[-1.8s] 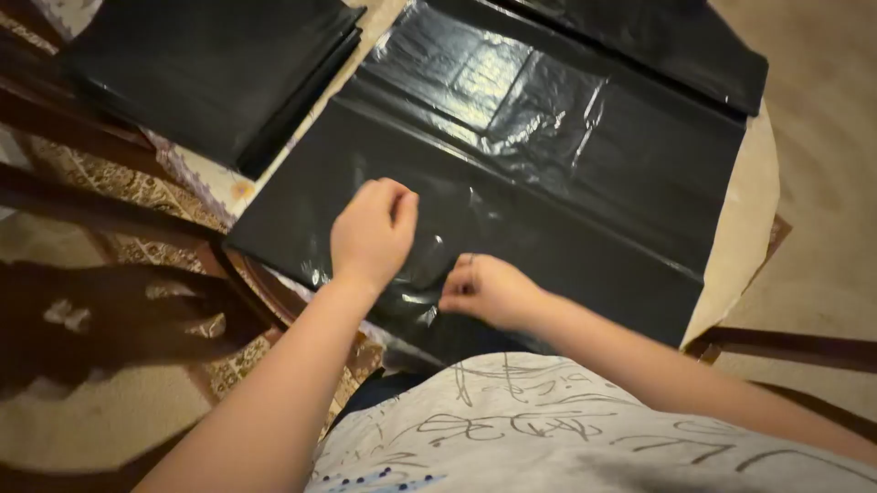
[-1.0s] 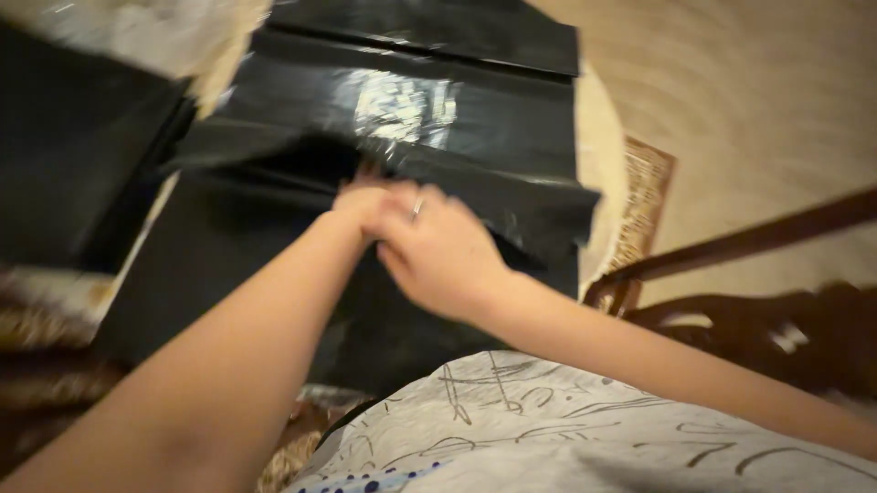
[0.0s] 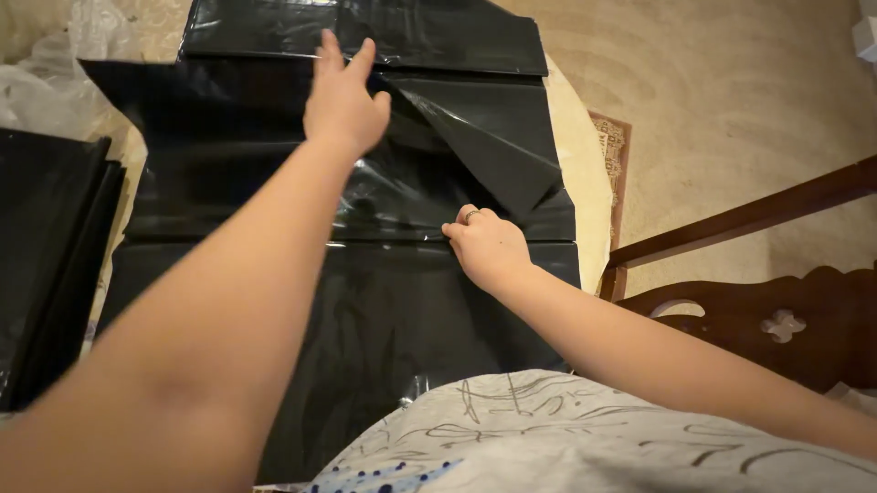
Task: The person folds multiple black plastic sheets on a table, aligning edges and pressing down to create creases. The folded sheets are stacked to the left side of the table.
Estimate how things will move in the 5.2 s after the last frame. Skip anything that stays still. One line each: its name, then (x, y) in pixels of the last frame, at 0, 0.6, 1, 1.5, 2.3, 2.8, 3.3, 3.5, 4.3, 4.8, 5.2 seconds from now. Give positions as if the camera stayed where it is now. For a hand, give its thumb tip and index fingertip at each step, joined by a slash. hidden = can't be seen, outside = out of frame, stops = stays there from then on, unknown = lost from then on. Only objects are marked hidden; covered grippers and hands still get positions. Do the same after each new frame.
black plastic sheet: (363, 164) (376, 164) (382, 157) (385, 194) (373, 239) (371, 171) (361, 153) (356, 144) (369, 179) (381, 82) (384, 100)
left hand: (384, 98)/(369, 43) (436, 242)/(429, 226) (370, 197)/(381, 198) (356, 243)/(368, 239) (392, 374)/(386, 345) (370, 202)/(373, 199) unknown
right hand: (451, 239)/(447, 233) (465, 229)/(459, 224) (460, 225)/(460, 197) (488, 248)/(460, 243) (451, 313)/(438, 282) (431, 303)/(435, 253) (427, 300)/(434, 260) (430, 298)/(431, 262) (431, 302)/(434, 264) stops

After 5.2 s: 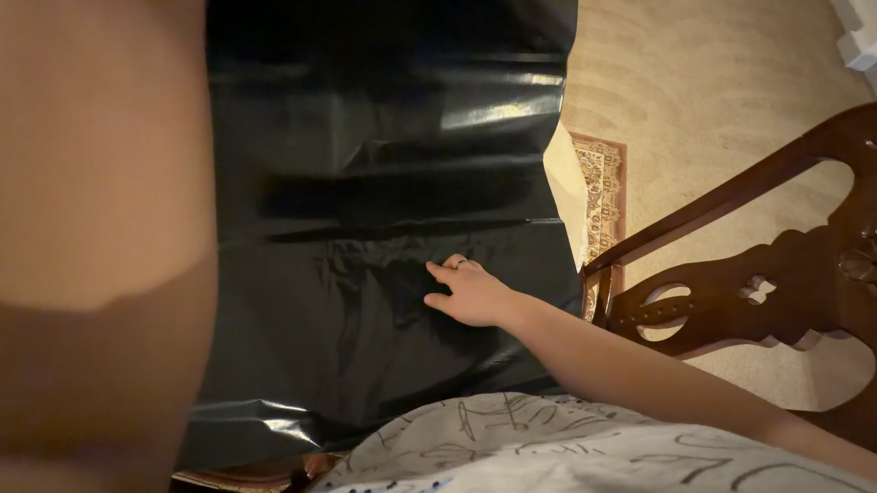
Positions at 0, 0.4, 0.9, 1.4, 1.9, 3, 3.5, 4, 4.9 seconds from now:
black plastic sheet: (384, 96) (379, 190) (372, 214) (367, 232) (358, 267) (365, 236) (369, 183) (365, 200) (369, 179)
left hand: (365, 68)/(370, 35) (391, 273)/(403, 261) (353, 316)/(373, 292) (248, 367)/(257, 334) (219, 431)/(204, 449) (240, 332)/(256, 331) (247, 176)/(259, 169) (385, 248)/(375, 219) (381, 252)/(380, 208)
right hand: (428, 301)/(431, 263) (434, 320)/(438, 285) (445, 325)/(435, 286) (447, 369)/(434, 348) (430, 409)/(405, 354) (450, 357)/(411, 298) (488, 198)/(476, 180) (419, 274)/(422, 214) (451, 227)/(460, 188)

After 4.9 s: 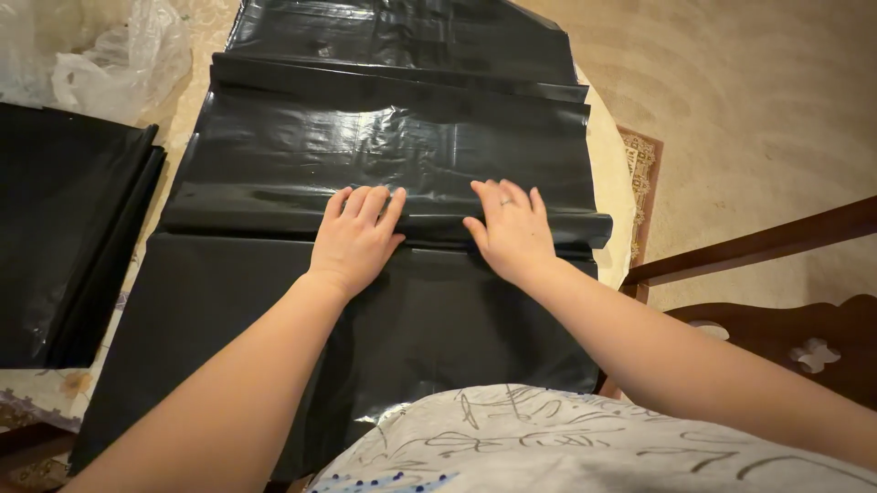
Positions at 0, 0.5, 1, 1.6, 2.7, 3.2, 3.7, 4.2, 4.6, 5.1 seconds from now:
black plastic sheet: (391, 167) (389, 165) (388, 227) (396, 260) (389, 47) (415, 217) (405, 228) (412, 227) (400, 220) (403, 229)
left hand: (398, 238)/(400, 196) (405, 242)/(404, 199) (375, 311)/(384, 302) (353, 232)/(335, 230) (229, 96)/(233, 88) (315, 269)/(305, 281) (305, 290)/(302, 301) (376, 280)/(352, 243) (430, 277)/(400, 240) (372, 243)/(335, 215)
right hand: (467, 218)/(478, 180) (471, 221)/(474, 220) (454, 293)/(420, 269) (494, 279)/(497, 232) outside (518, 234)/(518, 235) (513, 235)/(513, 235) (500, 253)/(509, 199) (452, 272)/(461, 225) (445, 229)/(450, 193)

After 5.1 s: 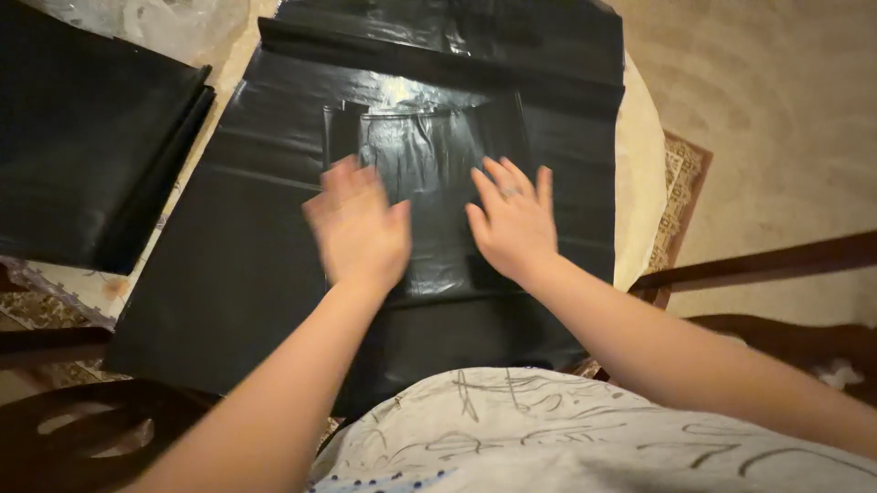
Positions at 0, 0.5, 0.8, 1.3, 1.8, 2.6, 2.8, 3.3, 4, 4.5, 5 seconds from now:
black plastic sheet: (432, 203) (432, 215) (428, 212) (437, 231) (412, 181) (146, 168) (131, 175) (110, 194) (103, 153) stops
black plastic sheet: (281, 226) (281, 226) (281, 226) (281, 226) (281, 226) (281, 226) (281, 226) (281, 226) (281, 226) (448, 314) (486, 319)
left hand: (399, 212)/(366, 179) (433, 195)/(414, 150) (368, 163)/(337, 134) (346, 265)/(321, 265) (377, 279)/(448, 331) (94, 273)/(92, 259) (109, 286)/(60, 269) (98, 290)/outside (217, 267)/(145, 260) (405, 366)/(397, 362) (410, 359)/(422, 333)
right hand: (474, 208)/(483, 173) (469, 218)/(499, 172) (480, 201)/(511, 156) (507, 201)/(528, 193) (450, 119)/(428, 135) (238, 144)/(242, 164) (233, 158)/(232, 155) (233, 161)/(239, 115) (274, 281)/(256, 249) (460, 419)/(460, 386) (469, 320)/(474, 311)

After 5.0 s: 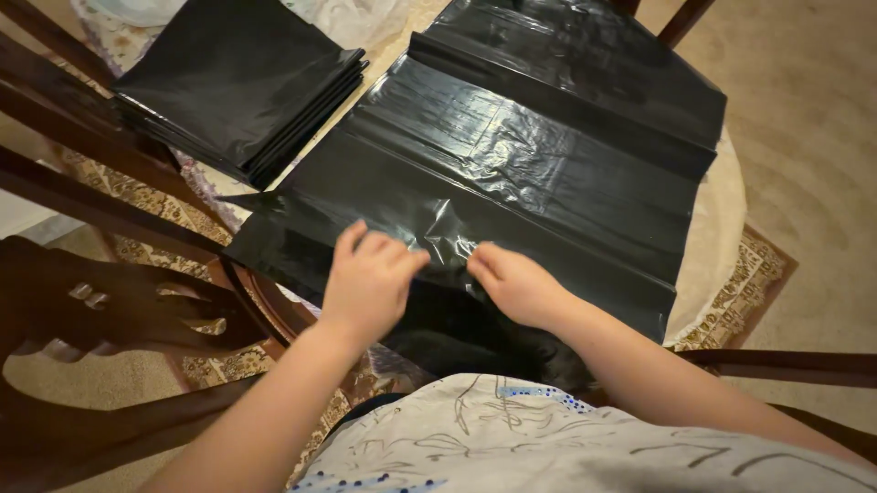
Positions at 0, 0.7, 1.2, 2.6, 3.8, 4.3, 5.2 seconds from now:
black plastic sheet: (473, 212) (493, 116) (503, 112) (496, 139) (512, 107) (519, 102) (507, 189)
left hand: (410, 273)/(425, 255) (468, 218)/(484, 180) (487, 190)/(480, 183) (429, 283)/(432, 283) (498, 185)/(496, 146) (494, 207)/(499, 177) (495, 150)/(479, 136)
right hand: (466, 267)/(474, 268) (576, 78)/(614, 13) (525, 228)/(527, 210) (530, 325)/(513, 321) (554, 132)/(564, 105) (525, 212)/(530, 184) (550, 243)/(541, 252)

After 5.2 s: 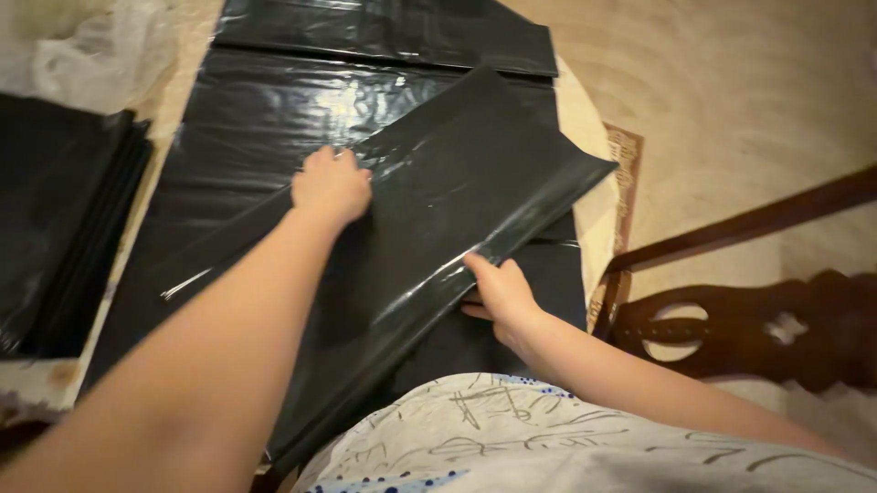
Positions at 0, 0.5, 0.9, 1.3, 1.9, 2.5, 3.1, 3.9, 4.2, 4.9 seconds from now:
black plastic sheet: (404, 246) (415, 244) (375, 220) outside (397, 215) (400, 202) (395, 202) (373, 232) (344, 229) outside
left hand: (372, 172)/(347, 160) (360, 169)/(339, 170) (288, 64)/(310, 84) outside (294, 277)/(278, 285) (318, 256)/(278, 223) (384, 246)/(356, 204) (375, 309)/(401, 325) (295, 287)/(282, 264) outside
right hand: (474, 255)/(469, 263) (488, 263)/(478, 265) (511, 123)/(498, 127) unknown

